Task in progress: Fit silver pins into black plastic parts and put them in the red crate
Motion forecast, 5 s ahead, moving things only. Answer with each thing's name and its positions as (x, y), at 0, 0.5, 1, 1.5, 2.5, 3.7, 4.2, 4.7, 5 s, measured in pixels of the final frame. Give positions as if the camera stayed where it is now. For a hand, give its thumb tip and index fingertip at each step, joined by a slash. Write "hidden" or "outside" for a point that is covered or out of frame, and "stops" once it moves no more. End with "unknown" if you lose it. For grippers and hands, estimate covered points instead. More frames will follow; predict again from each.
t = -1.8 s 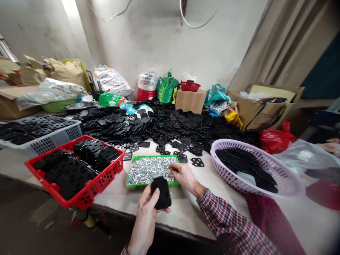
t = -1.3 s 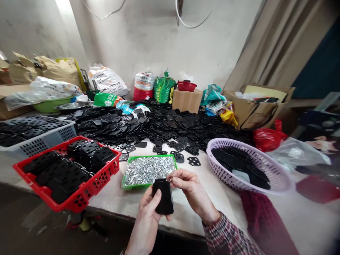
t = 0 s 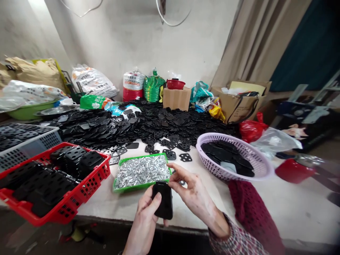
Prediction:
black plastic two-plate assembly: (163, 200) (162, 200) (163, 198) (165, 198) (143, 197) (153, 191) (155, 188) (156, 187) (156, 185)
small silver pin: hidden hidden hidden hidden (152, 175) (157, 175) (161, 175) (162, 176) hidden
right hand: (171, 181)/(166, 165) (173, 183)/(167, 165) (169, 182)/(166, 183) (168, 182)/(168, 177) (154, 174)/(153, 178) (158, 175)/(155, 175) (164, 175)/(162, 168) (164, 177)/(162, 171) (168, 177)/(162, 163)

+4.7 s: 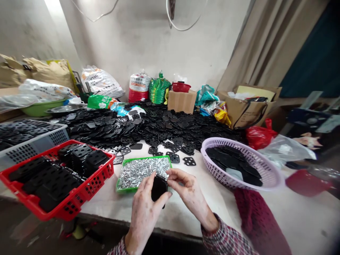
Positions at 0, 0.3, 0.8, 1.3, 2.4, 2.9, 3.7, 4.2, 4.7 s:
black plastic two-plate assembly: (159, 190) (160, 188) (157, 186) (161, 189) (144, 197) (141, 187) (129, 193) (83, 185) (29, 172)
left hand: (167, 190)/(156, 172) (166, 190)/(156, 171) (164, 188)/(154, 170) (167, 190)/(156, 172) (138, 190)/(143, 183) (130, 182)/(135, 177) (126, 190)/(134, 178) (71, 198)/(78, 185) (3, 181)/(7, 175)
right hand: (169, 180)/(166, 174) (172, 181)/(166, 166) (172, 181)/(164, 169) (173, 181)/(168, 167) (148, 183)/(144, 179) (145, 176)/(144, 171) (138, 175)/(134, 171) (94, 169)/(99, 162) (46, 161)/(47, 157)

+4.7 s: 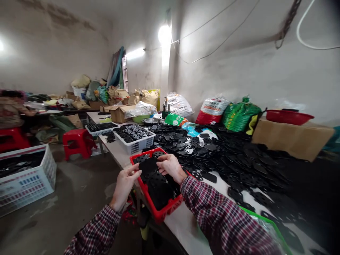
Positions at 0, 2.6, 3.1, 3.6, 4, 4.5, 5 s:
right hand: (157, 163)/(156, 160) outside unknown

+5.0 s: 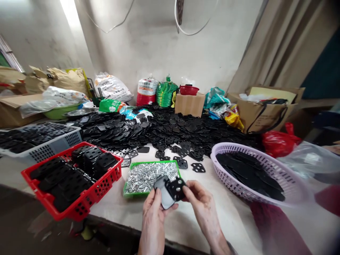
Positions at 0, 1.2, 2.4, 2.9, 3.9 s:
black perforated plastic plate: (176, 188) (176, 205) (142, 202) (146, 202) (161, 209)
black solid plastic plate: (165, 193) (177, 207) (141, 202) (145, 201) (160, 208)
small silver pin: hidden hidden hidden (158, 184) (166, 191)
left hand: (162, 188)/(158, 186) (174, 200)/(178, 192) (141, 195)/(142, 194) (146, 196)/(148, 193) (162, 201)/(165, 195)
right hand: (185, 185)/(184, 189) (181, 193)/(177, 194) (158, 185)/(158, 187) (162, 183)/(159, 187) (167, 190)/(166, 193)

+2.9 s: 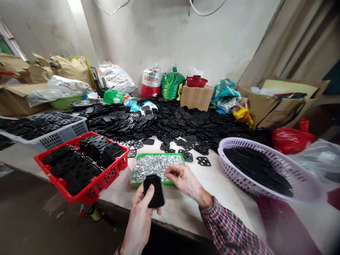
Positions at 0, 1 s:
black perforated plastic plate: (154, 191) (168, 198)
black solid plastic plate: (154, 191) (168, 197)
small silver pin: (165, 175) (174, 181)
left hand: (154, 185)/(155, 183) (170, 191)/(172, 186)
right hand: (168, 174)/(166, 178) (176, 181)/(175, 184)

